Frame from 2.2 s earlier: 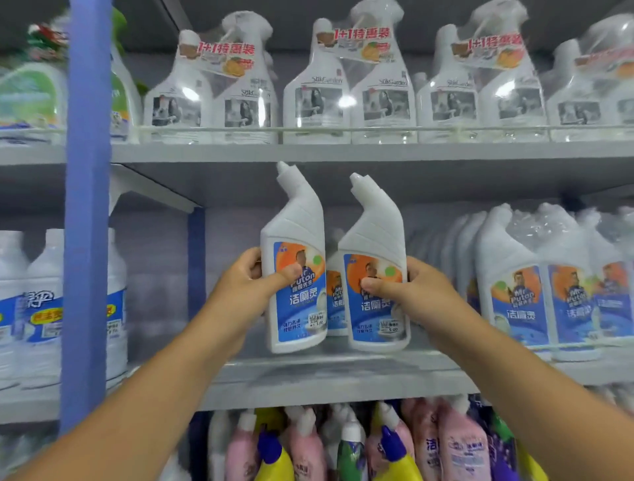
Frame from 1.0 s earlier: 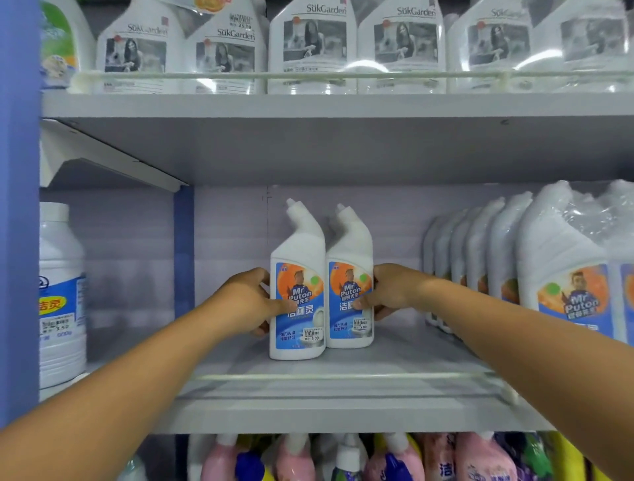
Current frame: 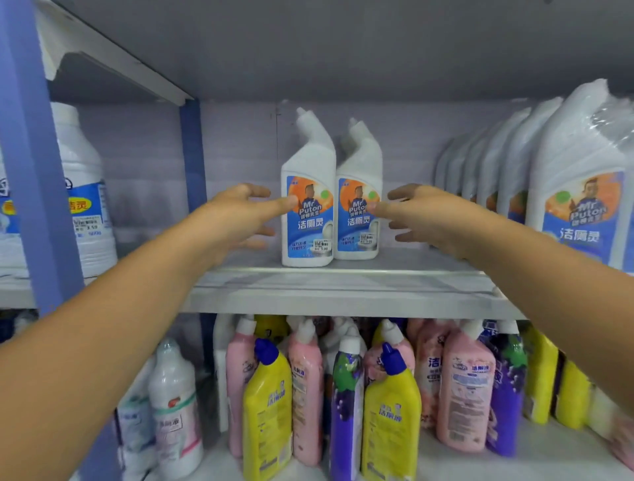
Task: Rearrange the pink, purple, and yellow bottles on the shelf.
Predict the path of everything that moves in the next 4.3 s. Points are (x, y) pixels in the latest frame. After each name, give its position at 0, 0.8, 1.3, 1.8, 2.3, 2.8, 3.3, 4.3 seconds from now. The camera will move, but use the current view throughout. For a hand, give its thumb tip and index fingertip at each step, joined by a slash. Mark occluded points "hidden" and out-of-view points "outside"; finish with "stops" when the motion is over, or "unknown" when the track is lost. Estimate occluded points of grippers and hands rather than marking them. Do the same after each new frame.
purple grape-print bottle: (347, 412) (347, 410) (352, 407) (454, 411) (490, 413) (500, 408) (495, 401) (495, 401)
yellow bottle with blue cap: (391, 422) (393, 427) (411, 423) (555, 425) (564, 402) (568, 395) (577, 386) (577, 386)
pink bottle with white cap: (306, 395) (306, 395) (306, 395) (306, 395) (306, 395) (306, 395) (306, 395) (387, 403)
pink bottle with white cap: (381, 359) (381, 359) (381, 359) (381, 359) (381, 359) (381, 359) (381, 359) (484, 423)
left hand: (298, 196)/(273, 193) (361, 437)/(344, 410) (369, 432)/(346, 411) (468, 431)/(447, 407) (496, 436)/(473, 408) (485, 447)/(466, 414) (327, 416)/(307, 398) (416, 442)/(395, 406)
right hand: (364, 208)/(386, 199) (391, 432)/(403, 405) (409, 436)/(418, 416) (546, 435)/(555, 424) (559, 409)/(567, 393) (569, 411)/(581, 400) (428, 419)/(432, 393) (471, 447)/(480, 410)

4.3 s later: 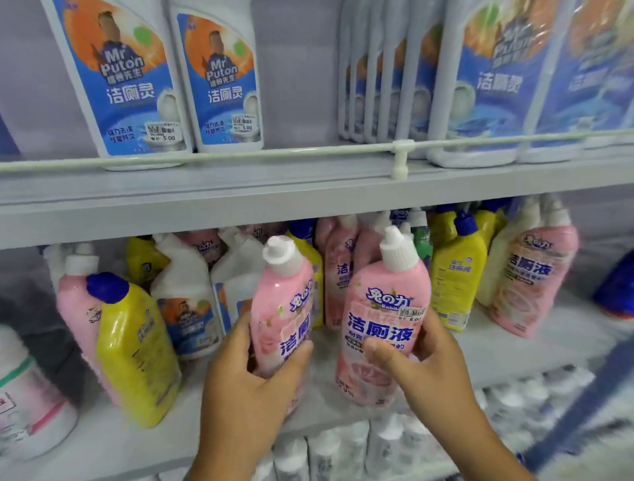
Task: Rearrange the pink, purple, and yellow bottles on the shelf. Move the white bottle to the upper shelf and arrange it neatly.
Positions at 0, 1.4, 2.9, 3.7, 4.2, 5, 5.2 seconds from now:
pink bottle with white cap: (281, 322) (464, 292) stops
pink bottle with white cap: (383, 322) (499, 307) (499, 307) (499, 307) hidden hidden hidden
white Mr Puton bottle: (186, 298) (186, 298) (236, 338) (242, 355) outside (72, 31) (90, 42)
white Mr Puton bottle: (238, 278) (238, 278) (302, 324) (311, 341) (159, 167) (230, 36) (232, 47)
left hand: (313, 355)/(288, 324) (370, 348)/(368, 338) (243, 262)/(224, 269) (257, 379)/(234, 361) unknown
right hand: (368, 350)/(381, 310) (528, 327)/(539, 328) (289, 289)/(303, 270) (303, 364)/(309, 323) unknown

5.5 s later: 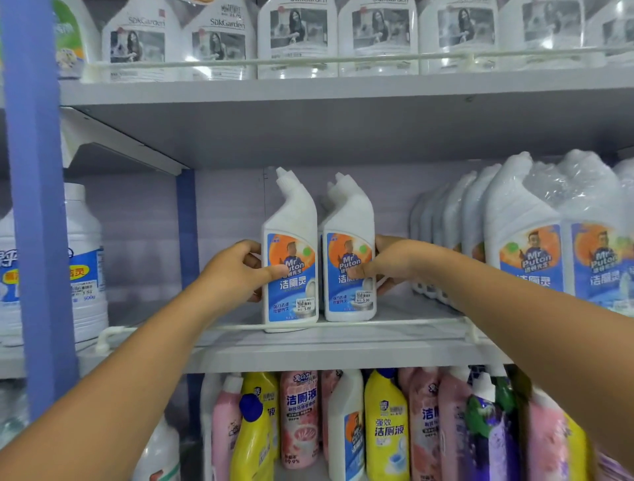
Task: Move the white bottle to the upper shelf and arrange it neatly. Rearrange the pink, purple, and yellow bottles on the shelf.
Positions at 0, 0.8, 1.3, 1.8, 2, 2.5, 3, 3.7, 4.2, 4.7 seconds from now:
yellow bottle with blue cap: (253, 443) (253, 443) (253, 443) (253, 443) (253, 443) (253, 443) (253, 443) (253, 443) (253, 459) (307, 429)
left hand: (288, 265)/(273, 255) (277, 236)/(265, 244) (257, 229)/(295, 257) (268, 235)/(296, 258) (258, 229)/(294, 251) (280, 221)/(283, 235) (289, 258)/(272, 234) (206, 453)/(187, 432) outside (313, 457)/(301, 451)
right hand: (346, 276)/(349, 264) (349, 250)/(365, 266) (372, 204)/(337, 238) (371, 208)/(335, 244) (372, 208)/(342, 241) (356, 217)/(349, 246) (346, 265)/(352, 258) (338, 408)/(346, 379) (329, 476)/(346, 460) (343, 388)/(354, 370)

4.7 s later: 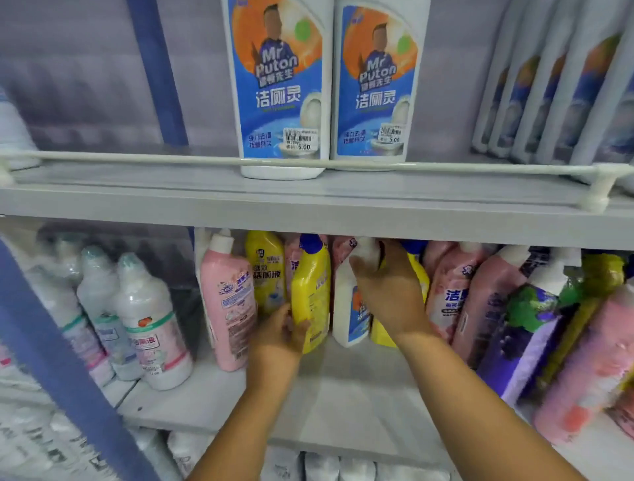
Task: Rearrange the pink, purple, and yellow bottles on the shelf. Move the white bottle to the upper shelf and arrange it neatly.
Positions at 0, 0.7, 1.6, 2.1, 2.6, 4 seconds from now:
pink bottle with white cap: (229, 303) (267, 285) stops
white Mr Puton bottle: (202, 273) (202, 273) (227, 309) (233, 324) (232, 367) (268, 6)
white Mr Puton bottle: (353, 296) (349, 304) (341, 316) (333, 332) (350, 369) (397, 45)
left hand: (314, 321)/(303, 313) (282, 308)/(268, 297) (243, 333)/(227, 313) (244, 360)/(232, 328) (245, 400)/(230, 367) outside
right hand: (354, 259)/(371, 242) (348, 262)/(361, 275) (332, 284)/(343, 288) (313, 355)/(326, 328) (333, 395)/(343, 362) (378, 18)/(388, 33)

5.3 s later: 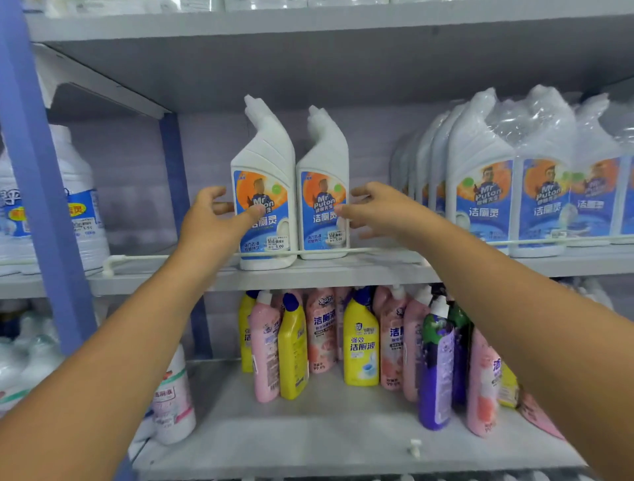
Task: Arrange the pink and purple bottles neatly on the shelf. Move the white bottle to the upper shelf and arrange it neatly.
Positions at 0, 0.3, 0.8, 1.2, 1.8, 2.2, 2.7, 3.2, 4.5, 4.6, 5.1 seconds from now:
pink bottle with white cap: (540, 415) (540, 415) (540, 415) (540, 415) (553, 358) (553, 364) (416, 368) (317, 365) stops
white Mr Puton bottle: (323, 193) (358, 213) (358, 213) (358, 213) (358, 213) (358, 213) (358, 213) (358, 213) hidden hidden hidden
pink bottle with white cap: hidden (600, 336) (600, 336) (600, 336) (595, 347) (601, 347) (504, 370) (378, 360) (369, 349) stops
left hand: (261, 201)/(229, 188) (328, 266)/(283, 240) (471, 387)/(437, 359) (518, 402)/(468, 365) (597, 398)/(536, 353) (602, 393)/(539, 357) (458, 403)/(418, 366) (348, 383)/(313, 363) (590, 369)/(564, 348) (577, 360)/(556, 336) (586, 352)/(558, 347)
right hand: (332, 208)/(348, 194) (431, 248)/(439, 221) (557, 379)/(568, 352) (584, 391)/(602, 378) (587, 373)/(596, 355) (586, 374)/(596, 369) (499, 415)/(495, 390) (368, 387)/(373, 372) (594, 351)/(603, 342) (591, 345)/(604, 339) (585, 341)/(582, 335)

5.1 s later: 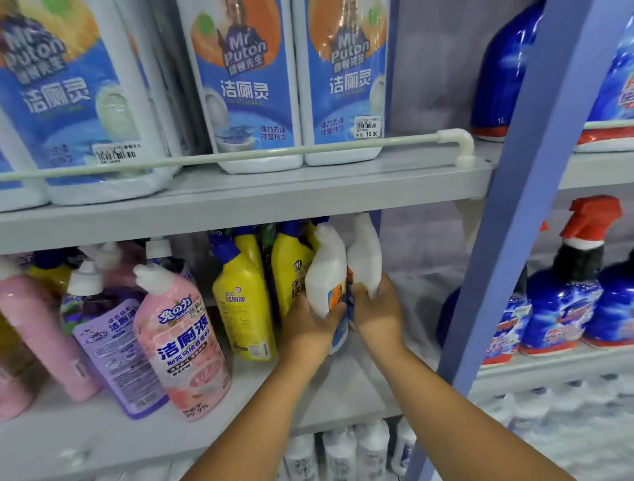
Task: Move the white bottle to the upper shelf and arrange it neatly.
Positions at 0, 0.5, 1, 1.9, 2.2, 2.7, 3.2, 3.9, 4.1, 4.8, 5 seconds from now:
white Mr Puton bottle: (327, 286) (290, 313) (224, 390) hidden outside outside outside outside outside outside outside
white Mr Puton bottle: (364, 266) (325, 315) (242, 421) hidden hidden outside outside outside outside outside outside
left hand: (345, 302)/(325, 296) (297, 342)/(279, 325) (225, 435)/(205, 404) unknown
right hand: (359, 285)/(359, 278) (328, 336)/(339, 319) (280, 419)/(286, 407) unknown

